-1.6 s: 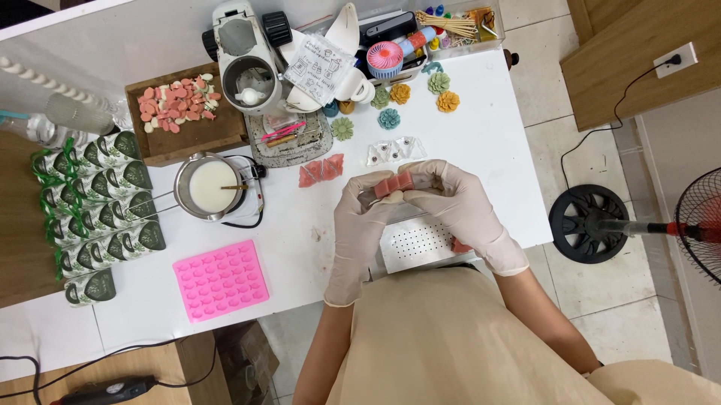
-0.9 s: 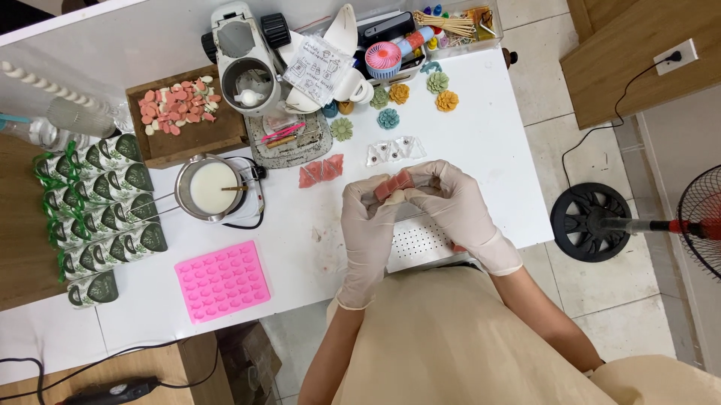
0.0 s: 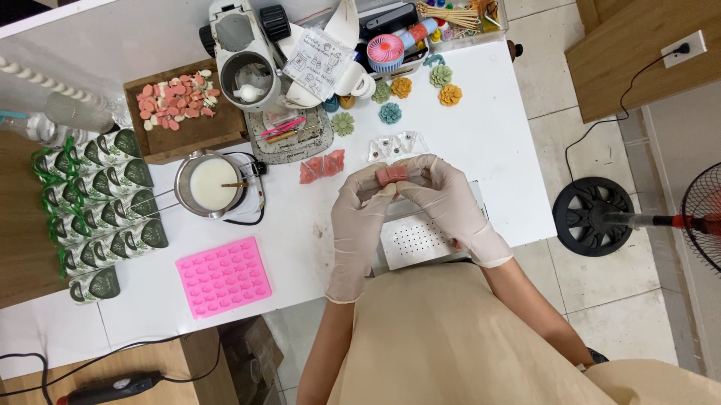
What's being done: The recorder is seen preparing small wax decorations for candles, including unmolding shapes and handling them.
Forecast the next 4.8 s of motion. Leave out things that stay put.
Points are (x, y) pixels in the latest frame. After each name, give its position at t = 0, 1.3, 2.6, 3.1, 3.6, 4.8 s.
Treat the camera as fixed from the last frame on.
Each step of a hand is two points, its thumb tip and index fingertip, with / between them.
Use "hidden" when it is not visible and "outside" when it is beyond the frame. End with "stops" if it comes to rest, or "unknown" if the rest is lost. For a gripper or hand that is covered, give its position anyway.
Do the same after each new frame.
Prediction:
left hand: (391, 187)/(382, 170) (364, 166)/(397, 157) (400, 193)/(394, 173) (396, 195)/(392, 177) (394, 194)/(388, 187) (389, 195)/(384, 179)
right hand: (402, 186)/(398, 171) (390, 214)/(394, 168) (405, 185)/(399, 165) (409, 196)/(405, 186) (404, 193)/(404, 186) (404, 188)/(398, 162)

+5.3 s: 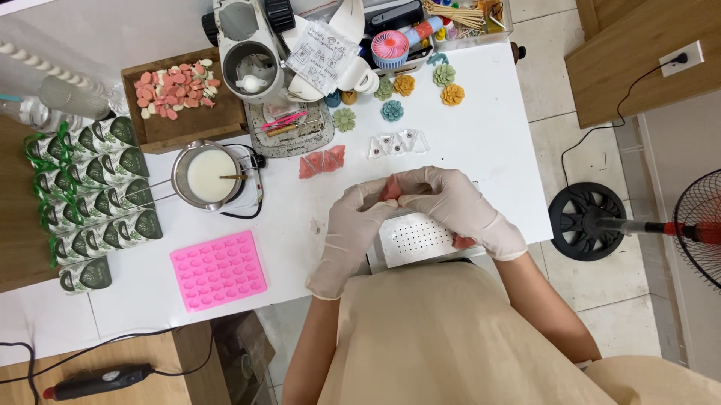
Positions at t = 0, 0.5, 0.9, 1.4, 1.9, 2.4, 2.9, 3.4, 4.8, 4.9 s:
pink wax tree in clear plastic mold: (391, 189) (388, 192) (388, 188) (404, 195) (412, 185) (410, 188) (412, 187) (427, 177) (390, 176) (388, 175)
left hand: (393, 205)/(388, 185) (397, 206)/(386, 193) (394, 202)/(385, 192) (368, 183)/(397, 188) (394, 191)/(410, 190) (398, 195)/(404, 195) (399, 193)/(405, 193) (388, 194)/(398, 190) (381, 189)/(390, 185) (378, 190)/(388, 184)
right hand: (402, 202)/(393, 188) (400, 200)/(398, 185) (401, 200)/(393, 174) (402, 222)/(395, 173) (405, 208)/(400, 159) (400, 212)/(403, 161) (403, 215)/(404, 162) (412, 207)/(416, 151) (401, 198)/(400, 187) (410, 188)/(410, 180)

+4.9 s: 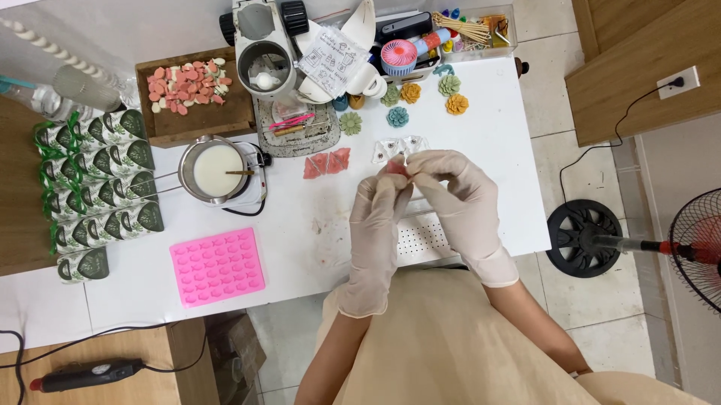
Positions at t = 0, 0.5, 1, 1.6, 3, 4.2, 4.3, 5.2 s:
left hand: (384, 185)/(393, 179) (372, 182)/(377, 162) (381, 183)/(376, 153) (392, 190)/(381, 156) (403, 195)/(388, 159) stops
right hand: (415, 183)/(416, 174) (433, 172)/(426, 162) (422, 182)/(425, 165) (423, 181)/(427, 157) (412, 183)/(427, 173) (413, 184)/(418, 179) stops

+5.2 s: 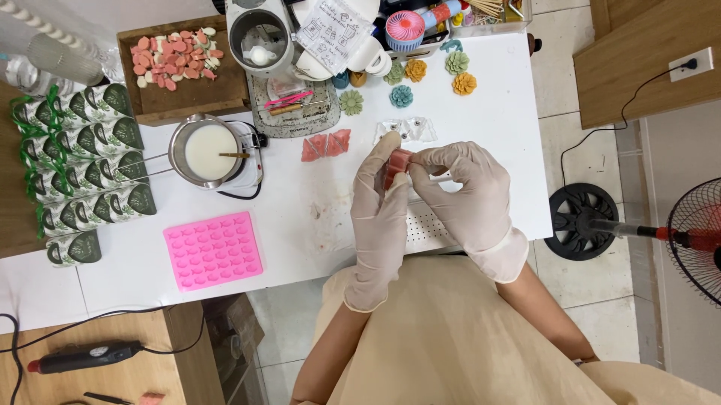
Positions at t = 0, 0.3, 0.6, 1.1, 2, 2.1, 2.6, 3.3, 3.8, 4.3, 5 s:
pink wax tree in clear plastic mold: (398, 163) (400, 163) (398, 162) (402, 168) (402, 167) (403, 167) (397, 165) (401, 166) (402, 164) (393, 178) (401, 193)
left hand: (406, 179)/(392, 141) (406, 180)/(392, 142) (402, 179)/(392, 140) (391, 165)/(393, 144) (394, 169)/(391, 146) (397, 171)/(395, 150) (395, 177)/(381, 147) (396, 177)/(382, 144) (395, 173)/(381, 141) (404, 188)/(393, 155) (409, 213)/(389, 161)
right hand: (416, 169)/(422, 163) (415, 169)/(420, 162) (416, 170)/(422, 165) (441, 162)/(439, 142) (420, 180)/(417, 155) (413, 181)/(409, 161) (409, 179)/(406, 163) (413, 178)/(400, 160) (415, 175)/(404, 161) (412, 204)/(413, 172) (416, 196)/(404, 178)

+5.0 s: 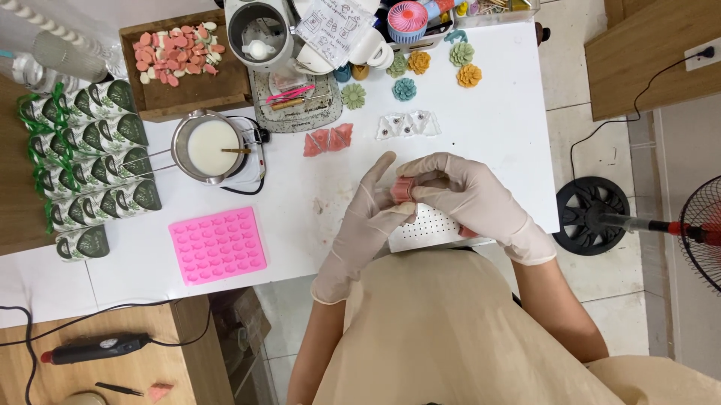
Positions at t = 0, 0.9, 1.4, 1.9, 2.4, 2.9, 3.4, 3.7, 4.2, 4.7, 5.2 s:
pink wax tree in clear plastic mold: (402, 189) (403, 183) (403, 184) (399, 184) (394, 175) (394, 172) (392, 175) (388, 176) (445, 145) (420, 170) (401, 170)
left hand: (410, 210)/(391, 156) (403, 200)/(392, 171) (402, 200)/(392, 174) (399, 201)/(390, 175) (396, 190)/(379, 160) (395, 188)/(378, 163) (393, 190)/(377, 169) (386, 184)/(377, 169) (364, 165)/(380, 159) (359, 149)/(397, 135) (408, 185)/(398, 137)
right hand: (417, 192)/(405, 174) (414, 198)/(412, 178) (411, 201)/(412, 180) (410, 193)/(414, 174) (407, 186)/(404, 161) (406, 187)/(408, 163) (403, 188)/(409, 166) (403, 197)/(406, 144) (418, 189)/(432, 135) (404, 191)/(431, 143) (403, 192)/(417, 143)

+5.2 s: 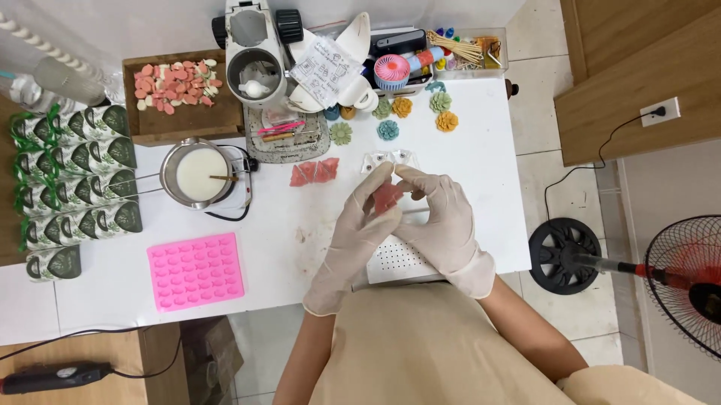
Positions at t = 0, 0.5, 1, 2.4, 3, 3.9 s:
pink wax tree in clear plastic mold: (386, 197) (329, 220) hidden (404, 222) (400, 220) (397, 201)
left hand: (393, 211)/(385, 167) (318, 209)/(333, 197) (333, 227)/(335, 220) (413, 259)/(404, 191) (411, 258)/(399, 192) (414, 222)/(397, 181)
right hand: (388, 218)/(401, 173) (437, 169)/(435, 136) (393, 182)/(387, 142) (405, 245)/(408, 202) (405, 247)/(402, 206) (396, 227)/(413, 178)

